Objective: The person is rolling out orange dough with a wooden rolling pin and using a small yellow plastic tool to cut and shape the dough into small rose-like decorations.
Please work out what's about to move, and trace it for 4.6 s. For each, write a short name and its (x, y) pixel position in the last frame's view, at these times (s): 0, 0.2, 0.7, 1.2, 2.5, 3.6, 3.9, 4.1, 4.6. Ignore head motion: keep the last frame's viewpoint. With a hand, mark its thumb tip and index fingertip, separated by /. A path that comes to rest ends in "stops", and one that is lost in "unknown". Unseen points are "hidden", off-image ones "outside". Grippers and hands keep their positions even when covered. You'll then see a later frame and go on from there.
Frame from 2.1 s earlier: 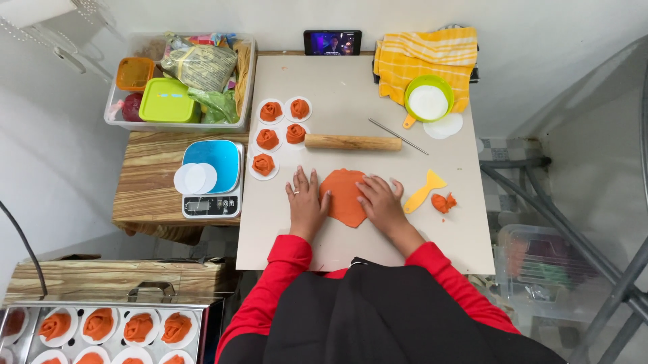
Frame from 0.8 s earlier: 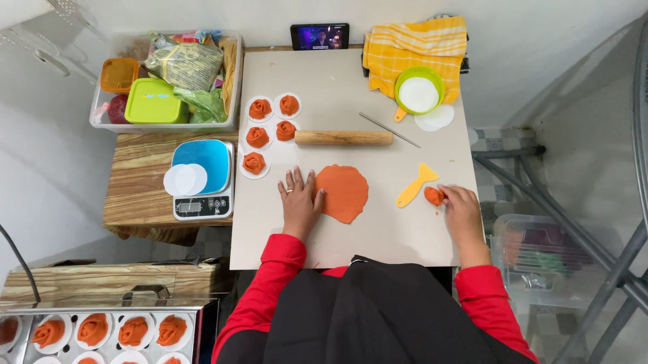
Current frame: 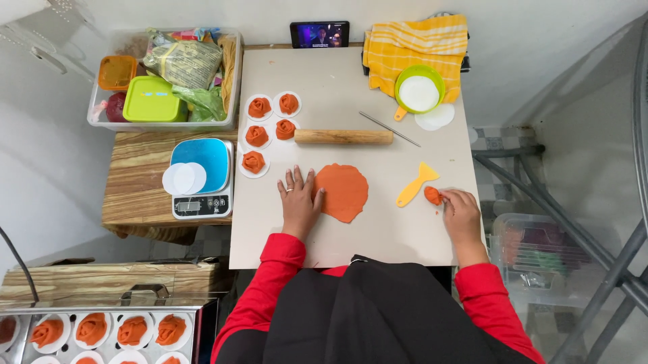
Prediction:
tiny orange dough piece: (443, 198) (445, 197) (444, 200) (448, 206) hidden (454, 224) (453, 223) hidden hidden
right hand: (445, 197)/(442, 194) (445, 200)/(448, 192) (446, 201)/(445, 200) (446, 204)/(444, 202) (444, 209)/(443, 207) (449, 226)/(452, 217) (450, 219)/(452, 219) (449, 222)/(451, 222) (445, 228)/(449, 222)

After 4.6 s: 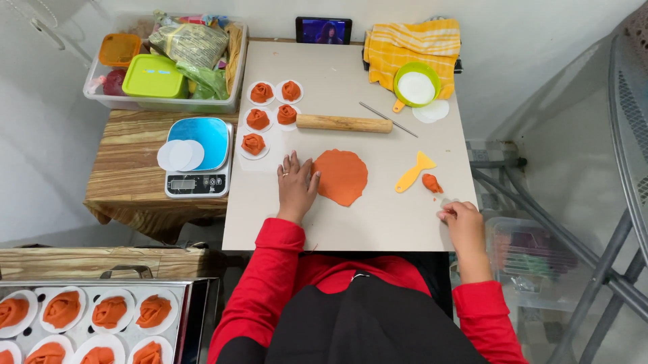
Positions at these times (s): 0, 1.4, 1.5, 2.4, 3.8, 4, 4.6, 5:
right hand: (441, 215)/(445, 210) (432, 208)/(434, 207) (433, 207)/(434, 207) (431, 208)/(434, 208) (432, 202)/(435, 193) (425, 204)/(430, 197) (433, 203)/(436, 202) (425, 207)/(427, 207)

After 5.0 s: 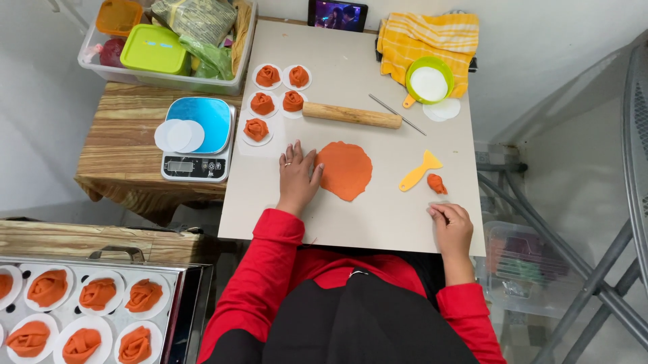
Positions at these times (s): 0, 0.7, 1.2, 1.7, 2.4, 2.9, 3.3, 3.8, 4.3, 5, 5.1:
tiny orange dough piece: hidden hidden (436, 206) hidden hidden hidden (340, 166) stops
left hand: (323, 166)/(314, 153) (322, 166)/(314, 154) (322, 165)/(315, 153) (322, 166)/(314, 154) (321, 163)/(313, 151) (332, 170)/(333, 167) stops
right hand: (430, 207)/(432, 208) (434, 211)/(436, 206) (429, 211)/(439, 203) (432, 204)/(434, 200) (344, 171)/(339, 166) (340, 171)/(340, 162) (343, 168)/(342, 162) stops

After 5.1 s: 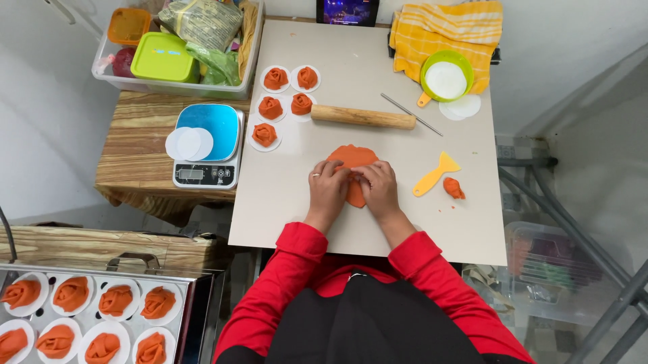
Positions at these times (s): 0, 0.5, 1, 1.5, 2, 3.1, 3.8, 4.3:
yellow plastic dough scraper: (436, 173) (436, 173) (436, 173) (436, 173) (436, 173) (436, 173) (436, 173) (418, 173)
left hand: (347, 177)/(348, 174) (348, 179)/(349, 174) (347, 178)/(344, 178) (348, 179)/(347, 176) (349, 180)/(348, 176) (358, 186)/(355, 176) (356, 185)/(354, 179) (353, 182)/(354, 173)
right hand: (358, 175)/(352, 170) (358, 176)/(352, 167) (357, 175)/(351, 168) (356, 176)/(350, 169) (357, 175)/(353, 167) (413, 150)/(418, 139) (418, 151)/(423, 136) (435, 183)/(426, 170)

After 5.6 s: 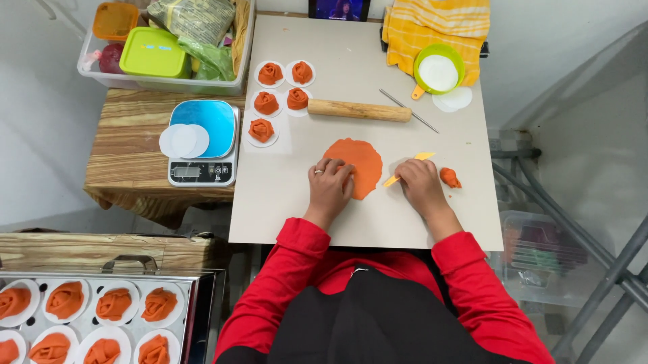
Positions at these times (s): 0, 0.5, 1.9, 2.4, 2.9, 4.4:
yellow plastic dough scraper: (408, 168) (439, 170) (395, 184) (406, 181) (414, 164) (416, 163)
right hand: (399, 174)/(399, 178) (423, 173)/(428, 171) (373, 170)/(374, 158) (386, 174)/(388, 164) stops

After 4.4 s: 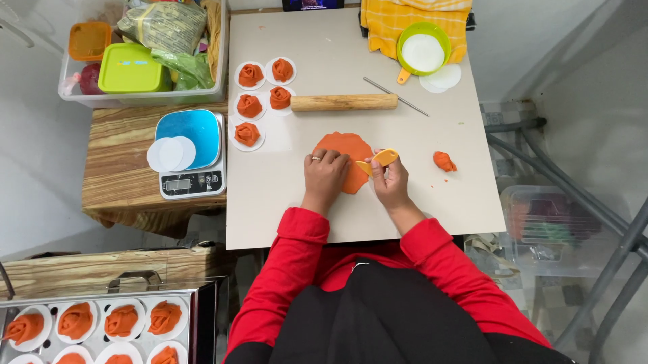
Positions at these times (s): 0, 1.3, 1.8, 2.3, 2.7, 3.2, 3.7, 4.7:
yellow plastic dough scraper: (378, 161) (370, 157) stops
left hand: (346, 162)/(346, 159) (341, 166)/(344, 155) (340, 163)/(341, 158) (340, 163)/(338, 164) (338, 171)/(339, 164) (347, 180)/(341, 168) (342, 181)/(335, 168) (355, 192)/(337, 171)
right hand: (374, 162)/(374, 153) (363, 164)/(366, 149) stops

